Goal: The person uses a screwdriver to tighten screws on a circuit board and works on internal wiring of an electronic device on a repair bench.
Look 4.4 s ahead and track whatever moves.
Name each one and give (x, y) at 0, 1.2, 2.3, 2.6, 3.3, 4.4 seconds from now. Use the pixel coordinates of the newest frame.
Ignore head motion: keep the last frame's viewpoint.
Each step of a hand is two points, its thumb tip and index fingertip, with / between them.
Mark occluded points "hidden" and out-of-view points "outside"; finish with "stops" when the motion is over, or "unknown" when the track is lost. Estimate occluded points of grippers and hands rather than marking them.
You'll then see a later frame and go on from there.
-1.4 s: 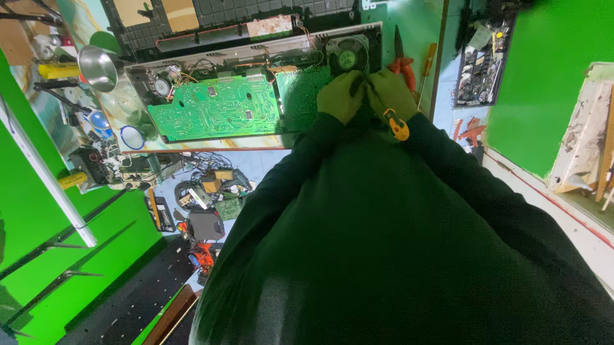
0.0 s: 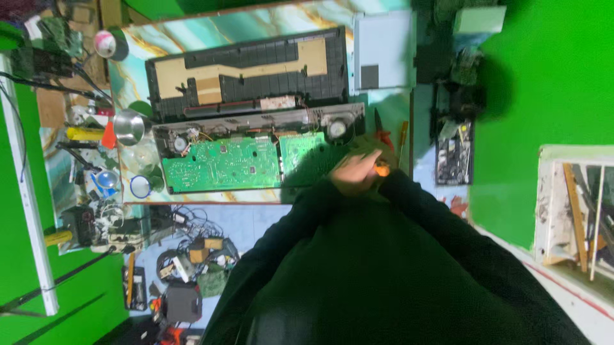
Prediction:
orange and black screwdriver: (382, 171) (339, 163) (348, 153) (346, 165) (332, 158) (352, 155)
left hand: (374, 172)/(379, 149) (358, 165)/(356, 150) (348, 159)/(349, 150) (351, 166)/(350, 153) (343, 158)/(341, 156) (351, 159)/(348, 146)
right hand: (354, 151)/(352, 144) (334, 165)/(334, 153) (345, 162)/(336, 143) (344, 167)/(337, 152) (334, 167)/(335, 150) (344, 161)/(348, 145)

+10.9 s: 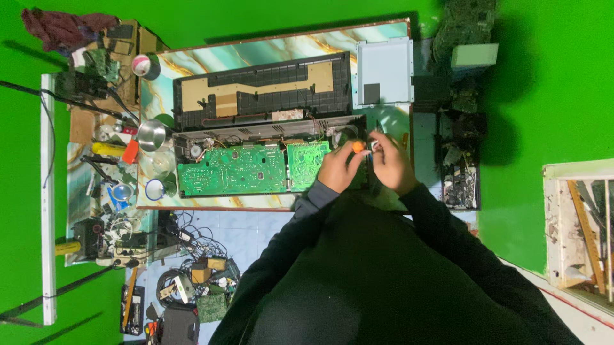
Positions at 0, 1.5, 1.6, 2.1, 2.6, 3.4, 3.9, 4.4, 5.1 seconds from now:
orange and black screwdriver: (358, 148) (316, 139) (331, 129) (350, 118) (341, 118) (268, 166) (171, 224) (127, 241) (112, 184)
left hand: (365, 153)/(359, 145) (346, 146)/(350, 148) (343, 146)/(348, 149) (348, 149)/(352, 164) (343, 151)/(348, 155) (280, 201)/(285, 201) (196, 252)/(206, 251) (162, 259)/(170, 259) (130, 216)/(135, 213)
right hand: (380, 152)/(373, 137) (362, 154)/(366, 153) (362, 154)/(366, 152) (361, 153)/(364, 151) (355, 159)/(358, 154) (282, 204)/(283, 200) (188, 261)/(184, 257) (147, 267)/(144, 266) (119, 212)/(119, 209)

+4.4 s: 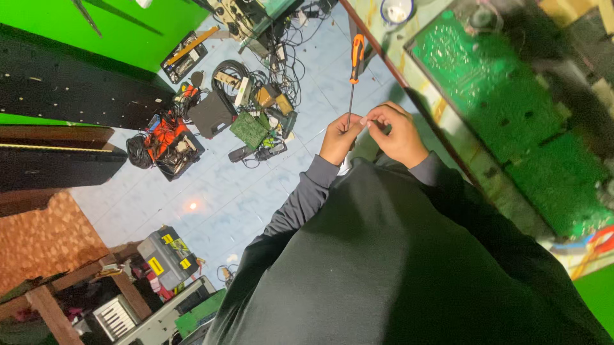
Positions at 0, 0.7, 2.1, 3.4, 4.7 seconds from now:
orange and black screwdriver: (354, 72) outside outside (401, 178) (450, 223)
left hand: (363, 122)/(364, 127) (350, 41)/(357, 44) outside (412, 131)/(428, 130) (476, 153)/(477, 153)
right hand: (370, 123)/(369, 120) (364, 32)/(366, 28) outside (414, 141)/(419, 139) (482, 157)/(486, 158)

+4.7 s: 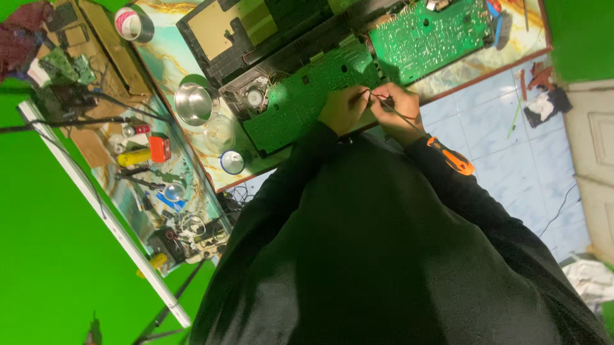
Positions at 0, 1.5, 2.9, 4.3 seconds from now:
orange and black screwdriver: (440, 149) (471, 75) (429, 92) (433, 72)
left hand: (367, 95)/(367, 91) (383, 84)/(382, 74) (386, 83)/(383, 82) (437, 75)/(440, 63)
right hand: (373, 97)/(375, 92) (400, 82)/(401, 77) (398, 84)/(393, 82) (422, 79)/(412, 61)

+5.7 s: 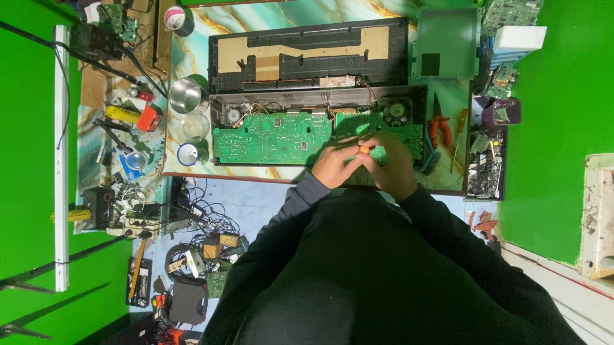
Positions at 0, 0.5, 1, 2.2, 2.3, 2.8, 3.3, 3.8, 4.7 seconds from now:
orange and black screwdriver: (364, 149) (363, 150) (362, 152) (362, 155) (361, 157) (359, 150) (359, 157) (363, 156) (356, 162)
left hand: (364, 157)/(364, 149) (362, 159)/(361, 153) (366, 159)/(368, 147) (362, 162)/(362, 154) (359, 163)/(361, 150) (361, 156)/(361, 147) (365, 163)/(363, 153) (362, 162)/(364, 150) (360, 168)/(363, 163)
right hand: (361, 154)/(365, 141) (361, 154)/(361, 142) (362, 157)/(361, 147) (359, 158)/(359, 147) (358, 160)/(360, 148) (359, 157)/(356, 143) (362, 162)/(359, 148) (360, 160)/(360, 147) (361, 164)/(358, 153)

